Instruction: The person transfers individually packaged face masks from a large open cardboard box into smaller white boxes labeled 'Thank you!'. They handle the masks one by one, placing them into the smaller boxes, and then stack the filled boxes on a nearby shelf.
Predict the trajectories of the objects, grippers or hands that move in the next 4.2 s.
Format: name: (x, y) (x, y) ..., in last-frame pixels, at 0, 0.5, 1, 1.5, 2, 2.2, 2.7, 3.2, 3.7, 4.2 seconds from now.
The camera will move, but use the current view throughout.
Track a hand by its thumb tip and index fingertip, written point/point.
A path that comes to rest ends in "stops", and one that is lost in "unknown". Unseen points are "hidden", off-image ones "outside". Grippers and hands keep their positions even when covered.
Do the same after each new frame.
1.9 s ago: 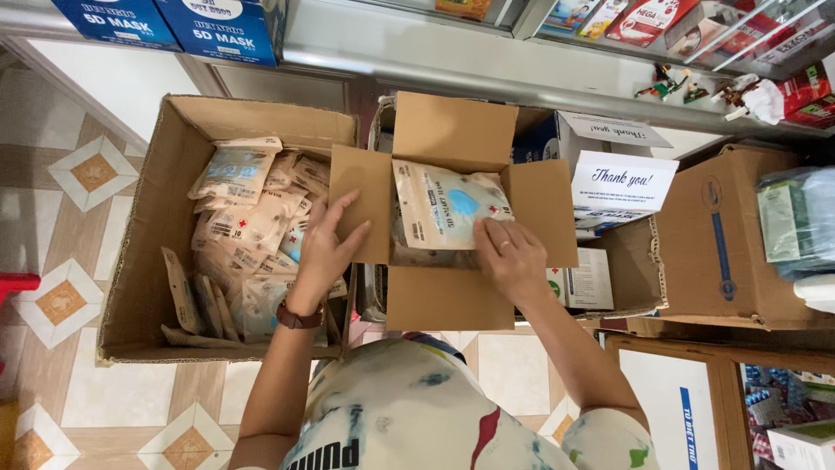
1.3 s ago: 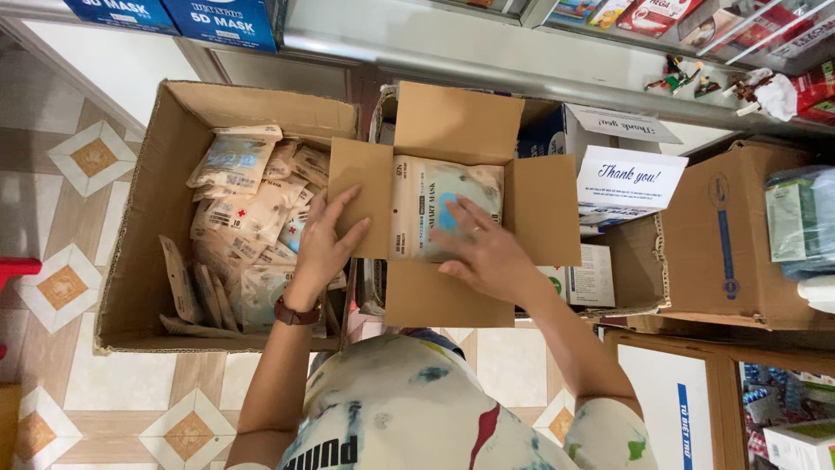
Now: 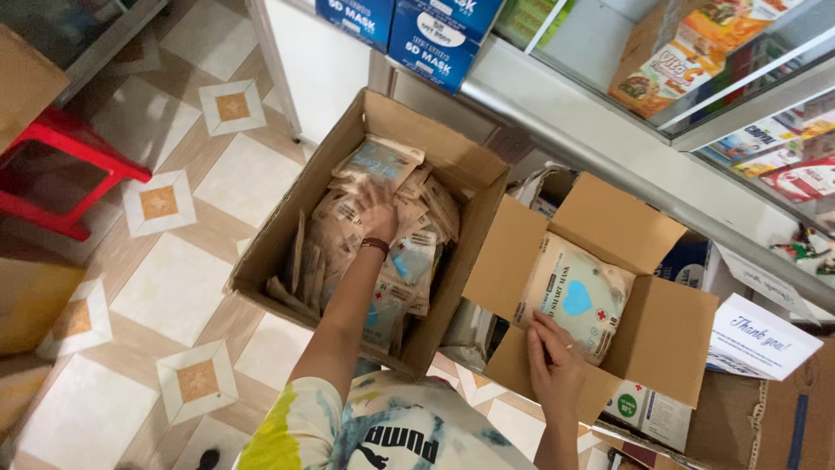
packaged face mask with blue heart: (378, 164) (378, 167) (386, 186) (528, 298) (631, 306) (603, 303) (588, 299) (579, 300) (579, 318) (579, 318)
packaged face mask with blue heart: (373, 315) (373, 315) (373, 315) (373, 315) (373, 315) (373, 315) (373, 315) (373, 315) (373, 315) (352, 316)
left hand: (395, 204)/(385, 177) (369, 175)/(370, 174) (311, 199)/(334, 177) (445, 243)/(476, 242) (483, 248)/(497, 229) (478, 254)/(486, 232) (480, 255)/(487, 235) (462, 247)/(472, 232) (382, 265)/(383, 258) (381, 282)/(384, 272)
right hand: (532, 330)/(533, 322) (534, 332)/(535, 322) (529, 338)/(529, 328) (583, 351)/(567, 324) (660, 361)/(652, 351) (633, 350)/(634, 341) (624, 352)/(644, 329) (550, 341)/(556, 313) (546, 330)/(546, 318) (538, 331)/(538, 319)

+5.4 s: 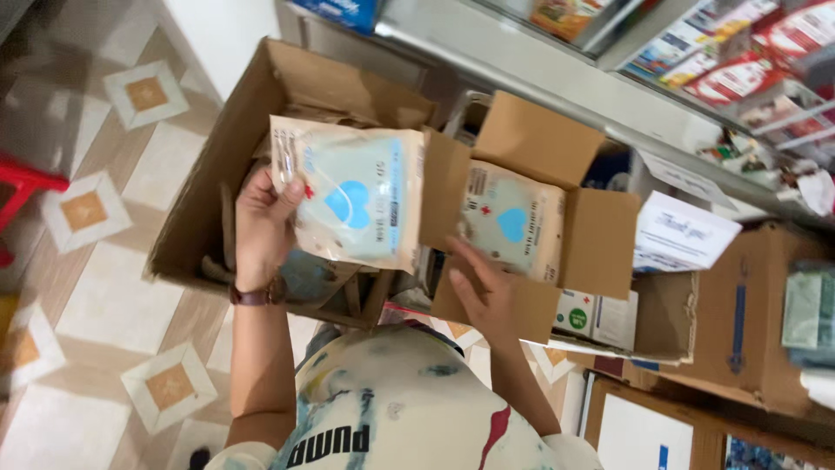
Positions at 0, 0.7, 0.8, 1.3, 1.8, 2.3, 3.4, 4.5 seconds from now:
packaged face mask with blue heart: (350, 196) (588, 205) (616, 180) (588, 184) (546, 220) (536, 224) stops
left hand: (297, 182)/(298, 178) (462, 229)/(466, 222) (456, 221)/(462, 212) (429, 216)/(435, 205) (422, 220)/(428, 209) (462, 239)/(471, 224) (437, 209)/(444, 191) (422, 319)/(486, 261)
right hand: (455, 274)/(458, 246) (631, 225)/(638, 228) (685, 203)/(689, 205) (562, 150)/(553, 144) (494, 199)/(485, 197) (473, 186)/(467, 170) (609, 247)/(612, 230) (566, 263)/(555, 241)

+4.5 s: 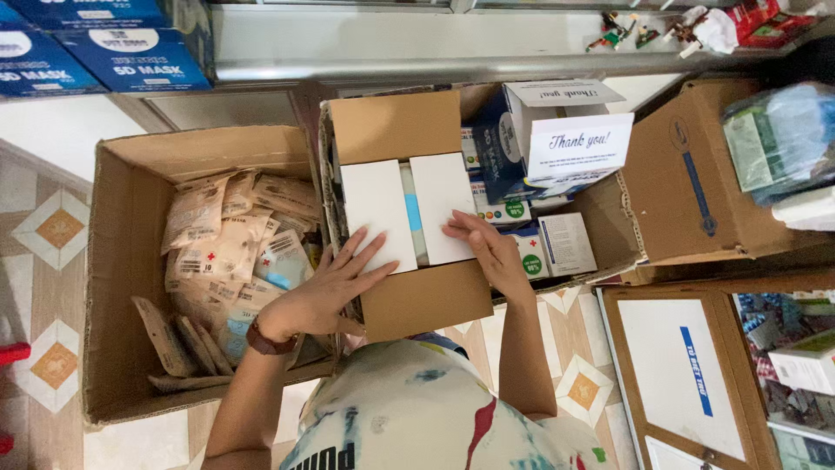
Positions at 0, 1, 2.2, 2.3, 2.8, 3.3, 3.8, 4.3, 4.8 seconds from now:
blue and white 'Thank you!' box: (408, 213) (409, 218) (497, 237) (502, 233) (498, 212) (563, 210) (555, 210) (559, 209) (559, 215)
left hand: (363, 345)/(401, 262) (362, 188)/(310, 133) (457, 235)/(450, 193) (463, 227)/(456, 183) (472, 220)/(461, 174) (529, 223)/(514, 176) (533, 215)/(511, 168) (518, 177)/(482, 157) (505, 180)/(475, 158)
right hand: (471, 232)/(459, 211) (464, 241)/(479, 208) (558, 261)/(561, 245) (560, 255)/(563, 241) (562, 226)/(556, 213) (628, 218)/(625, 208) (613, 210)/(609, 200) (592, 166)/(591, 146) (590, 167)/(600, 142)

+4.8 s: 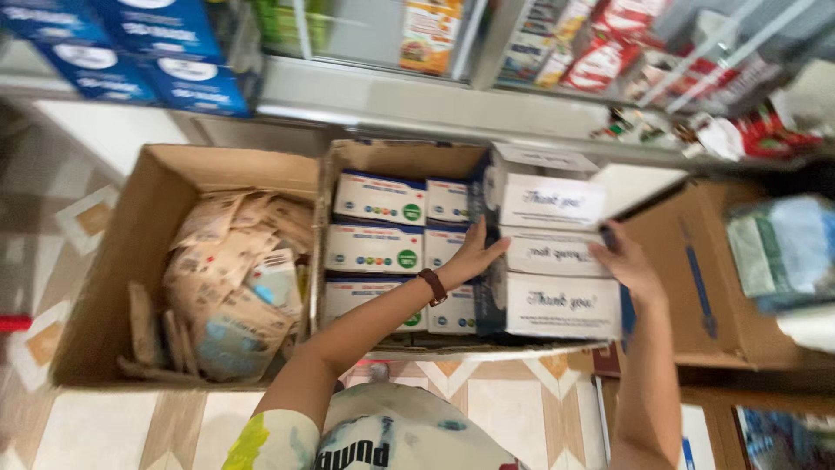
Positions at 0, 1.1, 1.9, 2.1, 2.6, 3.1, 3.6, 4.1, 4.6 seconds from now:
blue and white 'Thank you!' box: hidden outside outside outside (254, 60) (399, 215) (373, 224) (374, 221) (363, 223)
left hand: (504, 242)/(481, 219) (139, 103)/(142, 93) outside/(151, 9) outside (202, 134)/(215, 108) (342, 258)/(350, 228) (354, 260)/(343, 227) (364, 273)/(353, 225) (361, 276)/(347, 221)
right hand: (587, 241)/(599, 220) (171, 3)/outside outside (183, 21)/outside (328, 174)/(350, 120) (437, 293)/(462, 257) (418, 276)/(429, 251) (406, 277)/(421, 247) (368, 271)/(408, 233)

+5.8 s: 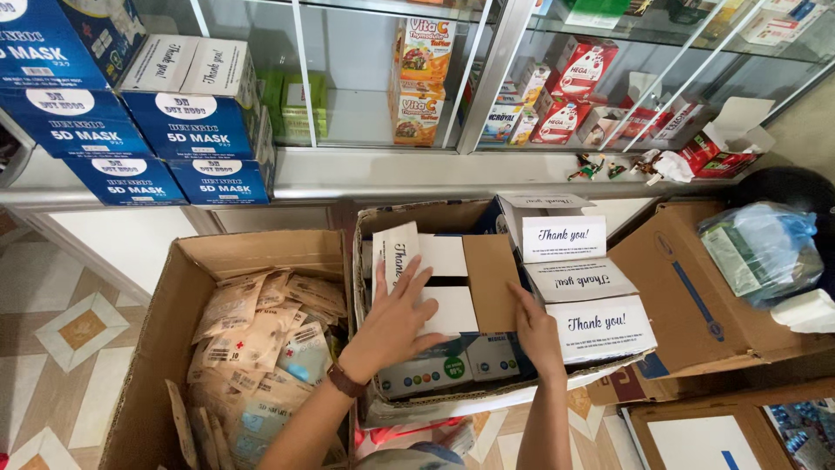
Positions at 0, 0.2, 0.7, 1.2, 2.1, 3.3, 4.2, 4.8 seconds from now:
left hand: (443, 340)/(425, 314) (376, 310)/(365, 296) (386, 314)/(385, 289) (441, 326)/(428, 316) (456, 389)/(458, 306) (427, 362)/(408, 342) (424, 343)/(414, 335) (420, 340)/(410, 338)
right hand: (519, 305)/(513, 283) (513, 309)/(507, 285) (500, 304)/(503, 285) (512, 310)/(518, 291) (524, 310)/(520, 291) (487, 368)/(470, 356) (454, 318)/(470, 267) (556, 295)/(548, 282)

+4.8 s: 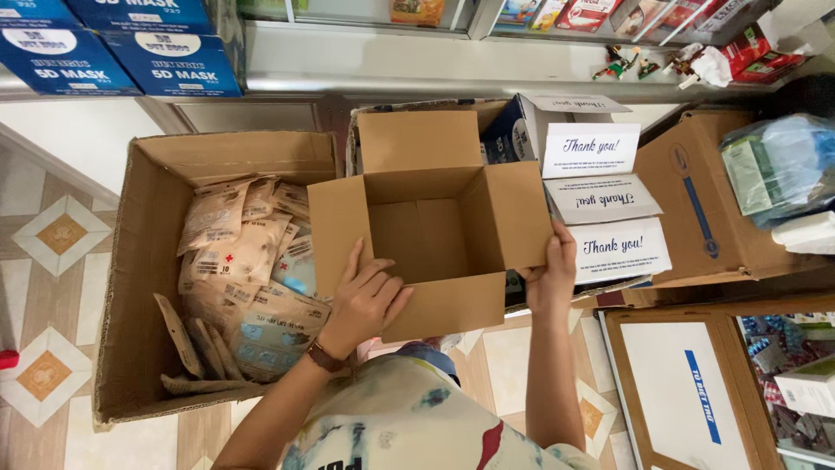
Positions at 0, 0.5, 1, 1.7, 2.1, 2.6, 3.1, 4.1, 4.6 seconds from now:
blue and white 'Thank you!' box: (431, 225) (429, 222) (432, 208) (447, 212) (447, 213) (431, 219) stops
packaged face mask with blue heart: (177, 334) (177, 334) (177, 334) (204, 329) (218, 327) (221, 299) (227, 221) (466, 216) (468, 191)
left hand: (408, 286)/(397, 283) (409, 272)/(401, 272) (410, 258)/(398, 259) (185, 283)/(179, 275) (197, 316)/(189, 309) (205, 308)/(199, 304) (174, 284)/(148, 263) (447, 223)/(460, 219) (333, 217)/(328, 194)
right hand: (558, 239)/(551, 225) (515, 245)/(515, 227) (485, 257)/(523, 227) (513, 238)/(526, 233) (542, 252)/(566, 237) (526, 258)/(524, 245) (357, 351)/(338, 328) (504, 213)/(497, 196) (486, 202)/(479, 173)

